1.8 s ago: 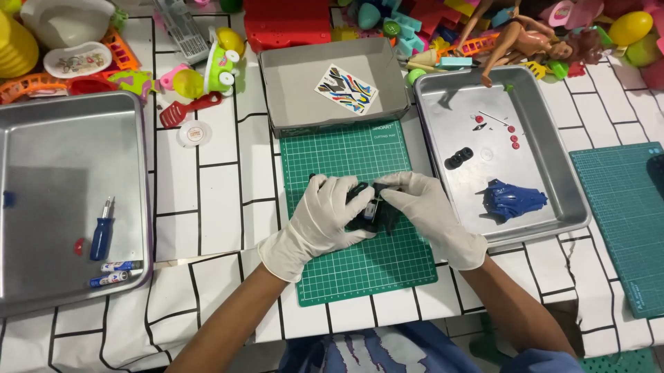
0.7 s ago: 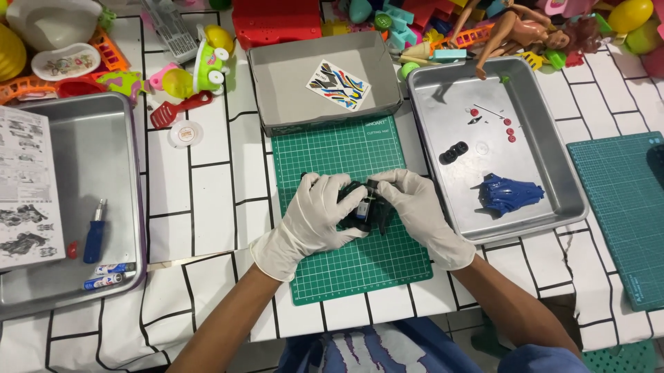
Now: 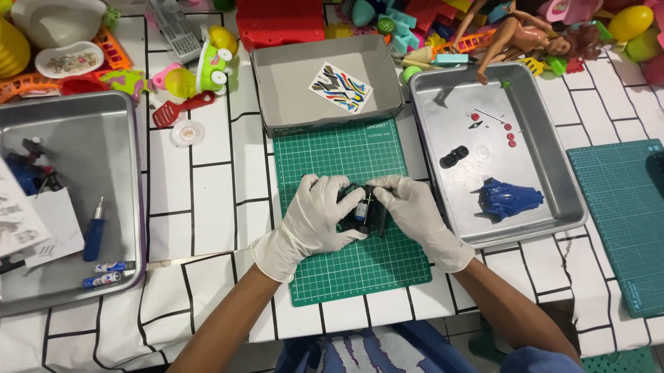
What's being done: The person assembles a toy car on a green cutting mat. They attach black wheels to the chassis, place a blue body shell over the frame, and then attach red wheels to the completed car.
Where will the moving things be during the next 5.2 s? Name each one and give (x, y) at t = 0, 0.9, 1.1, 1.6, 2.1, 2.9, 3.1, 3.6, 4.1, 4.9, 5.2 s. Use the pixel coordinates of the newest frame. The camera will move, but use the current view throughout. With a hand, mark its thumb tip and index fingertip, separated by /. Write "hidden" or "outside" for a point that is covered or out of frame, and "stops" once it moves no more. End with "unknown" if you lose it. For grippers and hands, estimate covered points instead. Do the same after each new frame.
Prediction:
black toy car chassis: (357, 209) (337, 200) (337, 200) (340, 200) (342, 194) stops
black wheel: (459, 153) (459, 153) (459, 153) (459, 153) (459, 153) (459, 153) (459, 153) (459, 153) (475, 133) (324, 185) (323, 190)
thin metal axle: (490, 116) (490, 116) (490, 116) (490, 116) hidden hidden hidden hidden hidden hidden (339, 204)
left hand: (360, 235)/(365, 190) (324, 223)/(310, 166) (323, 222)/(310, 166) (323, 226)/(305, 159) (319, 221)/(304, 154) (319, 216)/(305, 158) (318, 215)/(305, 158) (317, 215)/(304, 157) (309, 213)/(297, 153) (336, 195)/(339, 169) (340, 198)/(330, 175)
right hand: (376, 191)/(370, 183) (354, 229)/(364, 183) (354, 228)/(364, 182) (422, 183)/(428, 154) (497, 111)/(496, 107) (499, 110)/(500, 111) (513, 101)/(513, 93) (480, 142)/(474, 133) (469, 145)/(478, 128) (358, 186)/(341, 194) (351, 203)/(343, 198)

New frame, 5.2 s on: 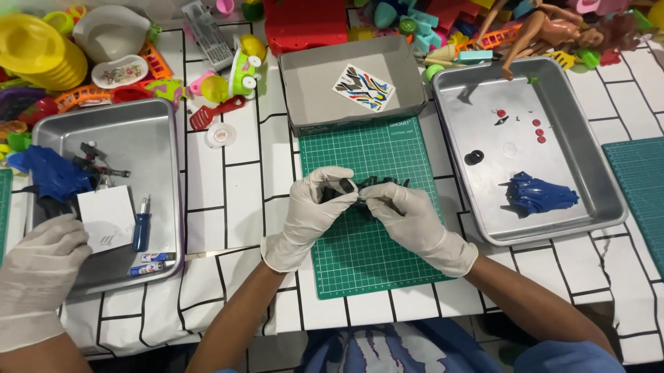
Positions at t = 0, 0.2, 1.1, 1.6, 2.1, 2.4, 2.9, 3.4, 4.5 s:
black wheel: (345, 186) (347, 191) (355, 192) (360, 192) (356, 191) (354, 190) (355, 190) (355, 191) hidden
thin metal axle: (361, 199) (369, 203) (405, 223) hidden hidden hidden hidden hidden (381, 201)
left hand: (362, 194)/(352, 172) (363, 191)/(351, 177) (369, 200)/(371, 189) (367, 199)/(370, 186) (359, 195)/(364, 185) (355, 196)/(360, 184) (353, 195)/(356, 184) (355, 195)/(360, 185) (360, 181)/(365, 170)
right hand: (372, 199)/(364, 194) (372, 201)/(364, 194) (376, 204)/(377, 198) (376, 201)/(373, 191) (375, 206)/(368, 200) (374, 207)/(368, 200) (369, 199)/(358, 201) (377, 206)/(365, 198) (371, 184)/(364, 162)

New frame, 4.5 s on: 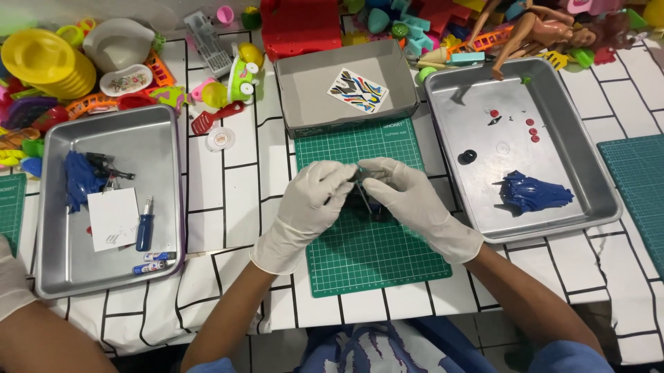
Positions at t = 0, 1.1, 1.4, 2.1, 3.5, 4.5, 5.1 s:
black toy car chassis: (358, 200) (342, 199) (336, 199) (339, 201) (357, 215) (362, 216) (333, 208)
black wheel: (468, 156) (468, 156) (468, 156) (468, 156) (468, 156) (475, 158) (386, 215)
thin metal axle: (364, 196) (357, 177) hidden hidden hidden hidden hidden
left hand: (349, 180)/(354, 169) (343, 202)/(324, 194) (342, 201)/(324, 196) (342, 202)/(325, 195) (332, 202)/(333, 180) (349, 246)/(352, 214) (352, 235)/(358, 205)
right hand: (360, 182)/(354, 161) (353, 169)/(340, 146) (342, 171)/(329, 153) (347, 173)/(333, 156) (357, 185)/(346, 173) (477, 163)/(465, 149) (382, 224)/(376, 209)

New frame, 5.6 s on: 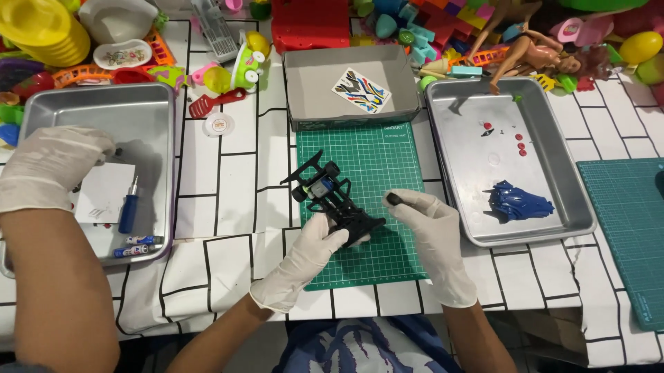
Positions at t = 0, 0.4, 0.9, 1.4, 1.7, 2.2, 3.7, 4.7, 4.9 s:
black toy car chassis: (333, 201) (336, 201) (335, 203) (338, 205) (337, 202) (332, 204) (359, 216) (378, 215) (359, 206)
black wheel: (393, 199) (380, 207) (378, 208) (378, 211) (377, 211) (370, 204) (387, 202) (387, 187) (356, 175)
blue car body shell: (519, 203) (519, 203) (519, 203) (519, 203) (519, 203) (519, 203) (519, 203) (495, 178) (497, 176)
left hand: (356, 234)/(356, 212) (365, 236)/(364, 215) (354, 235)/(357, 222) (349, 236)/(358, 231) (355, 234)/(364, 229) (340, 233)/(342, 236) (333, 244)/(340, 183) (367, 255)/(362, 190) (354, 236)/(327, 183)
right hand: (386, 210)/(388, 191) (375, 218)/(378, 201) (376, 218)/(376, 200) (379, 219)/(378, 201) (378, 221)/(377, 203) (344, 249)/(371, 192) (373, 244)/(383, 187) (515, 211)/(492, 178) (488, 199)/(513, 172)

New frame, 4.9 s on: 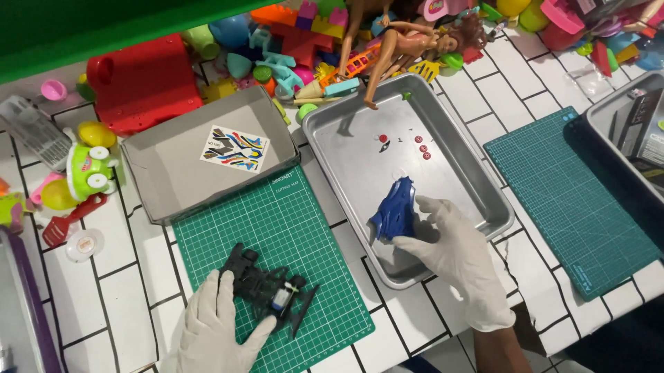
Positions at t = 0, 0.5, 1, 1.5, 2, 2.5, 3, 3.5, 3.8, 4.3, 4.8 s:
black toy car chassis: (265, 290) (291, 294) (294, 298) (279, 306) (278, 305) (279, 303) (275, 302) (286, 300) (299, 296) (275, 322) (265, 335)
black wheel: hidden (258, 314) (262, 319) (261, 329) (262, 329) (262, 325) (257, 325) hidden hidden hidden hidden
black wheel: (250, 256) (269, 269) (272, 274) (266, 284) (266, 283) (266, 281) (258, 280) (248, 288) (259, 290) hidden hidden
blue car body shell: (395, 210) (388, 208) (392, 217) (291, 319) (297, 303) (293, 303) (280, 318) (281, 315) (289, 319) (262, 354) (246, 371)
left hand: (276, 317)/(224, 273) (263, 343)/(222, 285) (263, 343)/(254, 263) (247, 351)/(246, 281) (254, 349)/(253, 277) (257, 345)/(254, 274) (253, 334)/(265, 291) (247, 336)/(259, 296) (256, 354)/(242, 317) (275, 339)/(268, 301) (260, 323)/(254, 314)
right hand: (392, 242)/(413, 197) (374, 240)/(411, 192) (398, 248)/(406, 203) (329, 323)/(301, 292) (333, 321)/(315, 298) (329, 320)/(311, 298) (320, 332)/(298, 304) (303, 316)/(330, 281) (315, 323)/(343, 286) (253, 358)/(258, 335) (249, 368)/(245, 359)

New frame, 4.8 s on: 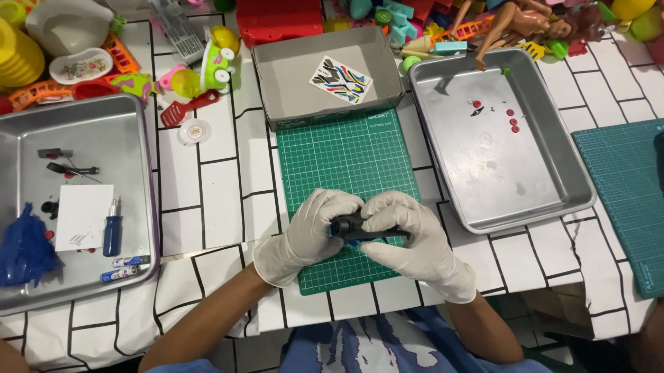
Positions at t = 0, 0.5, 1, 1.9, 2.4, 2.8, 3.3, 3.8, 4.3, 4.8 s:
black toy car chassis: (363, 228) (355, 227) (333, 203) (334, 196) (333, 192) (330, 184) (336, 200) (336, 199) (339, 202) (330, 196)
blue car body shell: (358, 240) (349, 238) (331, 218) (333, 196) (333, 194) (328, 192) (338, 214) (338, 211) (334, 220) (328, 209)
small black clip: (477, 112) (477, 112) (477, 112) (477, 112) (487, 111) (509, 111) (475, 155) (405, 194) (385, 210) (365, 225)
left hand: (357, 219)/(360, 206) (370, 238)/(354, 210) (349, 206)/(329, 197) (346, 186)/(335, 178) (353, 195)/(339, 175) (348, 202)/(330, 177) (348, 203)/(333, 186) (345, 197)/(337, 182) (344, 210)/(343, 189) (344, 207)/(335, 182)
right hand: (358, 240)/(363, 227) (359, 232)/(358, 220) (434, 169)/(436, 142) (528, 129)/(513, 129) (477, 117)/(475, 105) (493, 111)/(493, 98) (478, 167)/(475, 157) (398, 197)/(399, 196) (355, 205)/(342, 203) (365, 205)/(377, 176)

